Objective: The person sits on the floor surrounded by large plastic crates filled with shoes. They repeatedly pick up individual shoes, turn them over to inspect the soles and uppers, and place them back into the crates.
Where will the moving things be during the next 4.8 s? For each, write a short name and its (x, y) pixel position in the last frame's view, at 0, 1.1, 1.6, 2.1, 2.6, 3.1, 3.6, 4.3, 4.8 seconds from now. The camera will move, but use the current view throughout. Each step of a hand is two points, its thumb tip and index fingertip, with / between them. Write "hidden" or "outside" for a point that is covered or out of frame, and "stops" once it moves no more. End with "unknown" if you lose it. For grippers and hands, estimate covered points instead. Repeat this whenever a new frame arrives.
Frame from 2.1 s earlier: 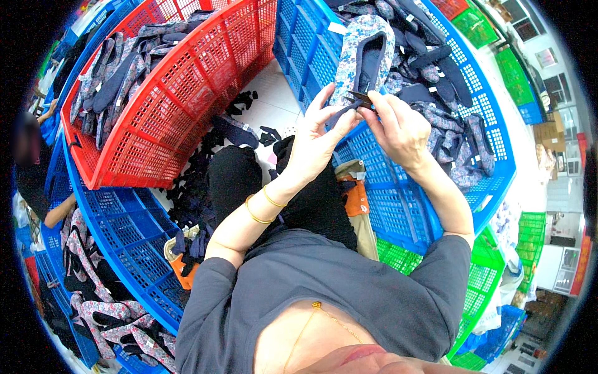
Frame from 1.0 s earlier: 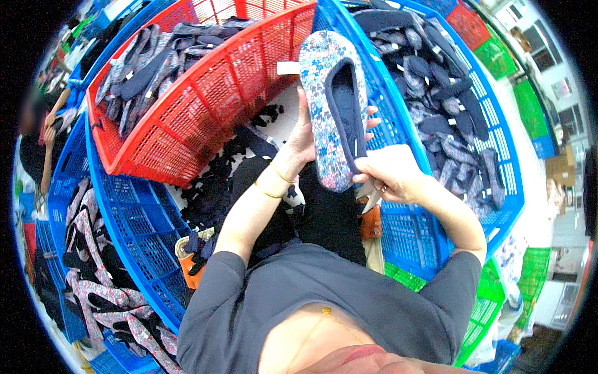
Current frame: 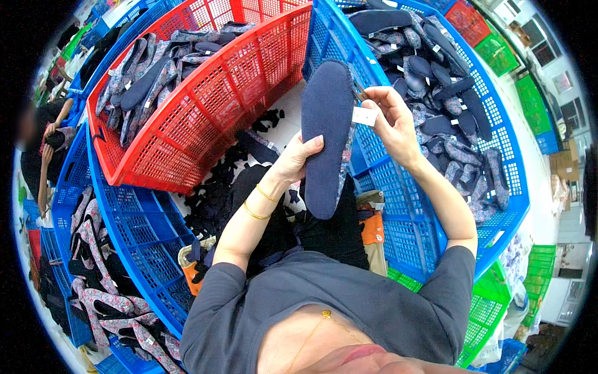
floral slipper with navy sole: (327, 138) (326, 107) (326, 107) (330, 112) (158, 24) (142, 83) stops
floral slipper with navy sole: hidden hidden hidden hidden hidden (413, 95) (369, 99) (388, 101) (385, 112)
small black thread snips: (362, 94) (351, 105) (353, 105) (376, 102) (375, 95) (375, 89) (374, 84) (343, 109) (409, 97)
left hand: (321, 138)/(336, 125) (322, 129)/(313, 111) (319, 133)/(312, 111) (327, 137)/(322, 116) (217, 37)/(201, 31) (317, 137)/(319, 125) (369, 134)/(360, 97) (351, 156)/(343, 149) (355, 158)/(362, 159)
right hand: (364, 107)/(363, 98) (348, 118)/(361, 103) (351, 118)/(364, 104) (361, 112)/(370, 97) (437, 96)/(435, 103) (419, 95)/(422, 93) (380, 84)/(360, 70) (353, 110)/(349, 102) (396, 98)/(384, 106)

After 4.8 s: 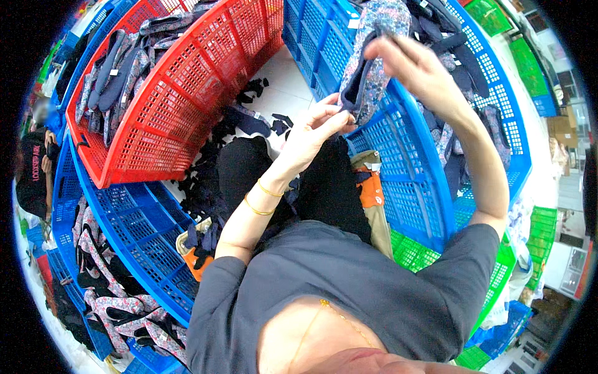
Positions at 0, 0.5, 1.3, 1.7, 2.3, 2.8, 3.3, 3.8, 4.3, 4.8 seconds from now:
floral slipper with navy sole: (372, 64) (368, 62) (365, 60) (361, 51) (310, 86) (239, 120) (258, 135) (264, 136) (312, 140) (285, 149)
small black thread snips: (397, 45) (379, 128) (365, 121) (379, 86) (316, 178) (222, 54) (254, 108) (300, 87) (318, 95) (334, 103)
left hand: (343, 118)/(351, 118) (350, 120)/(354, 119) (350, 126)/(350, 125) (352, 117)/(351, 118) (296, 72)/(306, 68) (195, 122)/(205, 112) (224, 143)/(226, 125) (243, 143)/(234, 123) (292, 158)/(271, 118) (265, 153)/(265, 137)
right hand: (382, 47)/(370, 57) (383, 115)/(376, 139) (361, 107)/(367, 133) (365, 105)/(383, 87) (327, 163)/(324, 154) (219, 62)/(223, 44) (244, 118)/(249, 97) (297, 86)/(292, 83) (304, 126)/(289, 117) (324, 115)/(320, 102)

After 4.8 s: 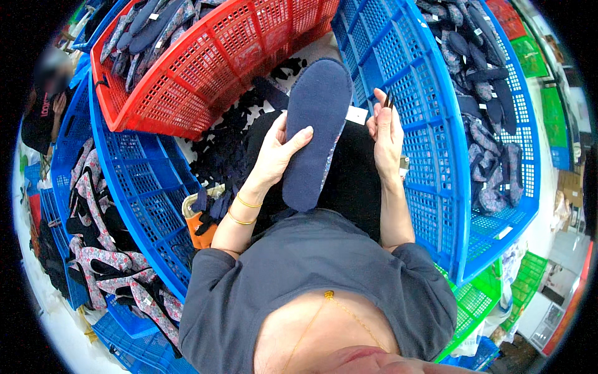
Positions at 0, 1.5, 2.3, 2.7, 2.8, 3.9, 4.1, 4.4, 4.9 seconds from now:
floral slipper with navy sole: (316, 133) (320, 124) (154, 14) stops
small black thread snips: (388, 101) (357, 116) hidden hidden hidden hidden hidden (517, 97) (441, 164)
bunch of floral slippers: hidden hidden (456, 47) (453, 53) (446, 53) (447, 50) (458, 57) (500, 69) (355, 106)
left hand: (312, 130)/(312, 114) (311, 109)/(297, 79) (329, 86)/(336, 86) (323, 84)/(329, 85) (325, 88)/(331, 88) (332, 88)/(339, 88) (333, 86)/(339, 87) (335, 91)/(342, 90) (247, 109)/(281, 97)
right hand: (377, 109)/(374, 96) (342, 116)/(343, 114) (468, 40)/(469, 53) (458, 50)/(455, 64) (450, 48)/(449, 62) (452, 50)/(454, 58) (462, 61)/(462, 66) (505, 85)/(505, 83) (428, 192)/(426, 148)

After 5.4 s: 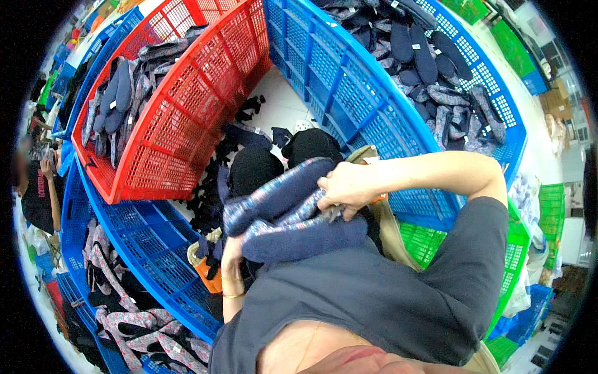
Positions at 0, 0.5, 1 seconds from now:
small black thread snips: (332, 212) (315, 98) (300, 21)
left hand: (249, 226)/(249, 215) (216, 153)/(219, 146) (255, 133)/(256, 125)
right hand: (350, 214)/(325, 204) (347, 8)/(346, 14) (311, 28)/(313, 25)

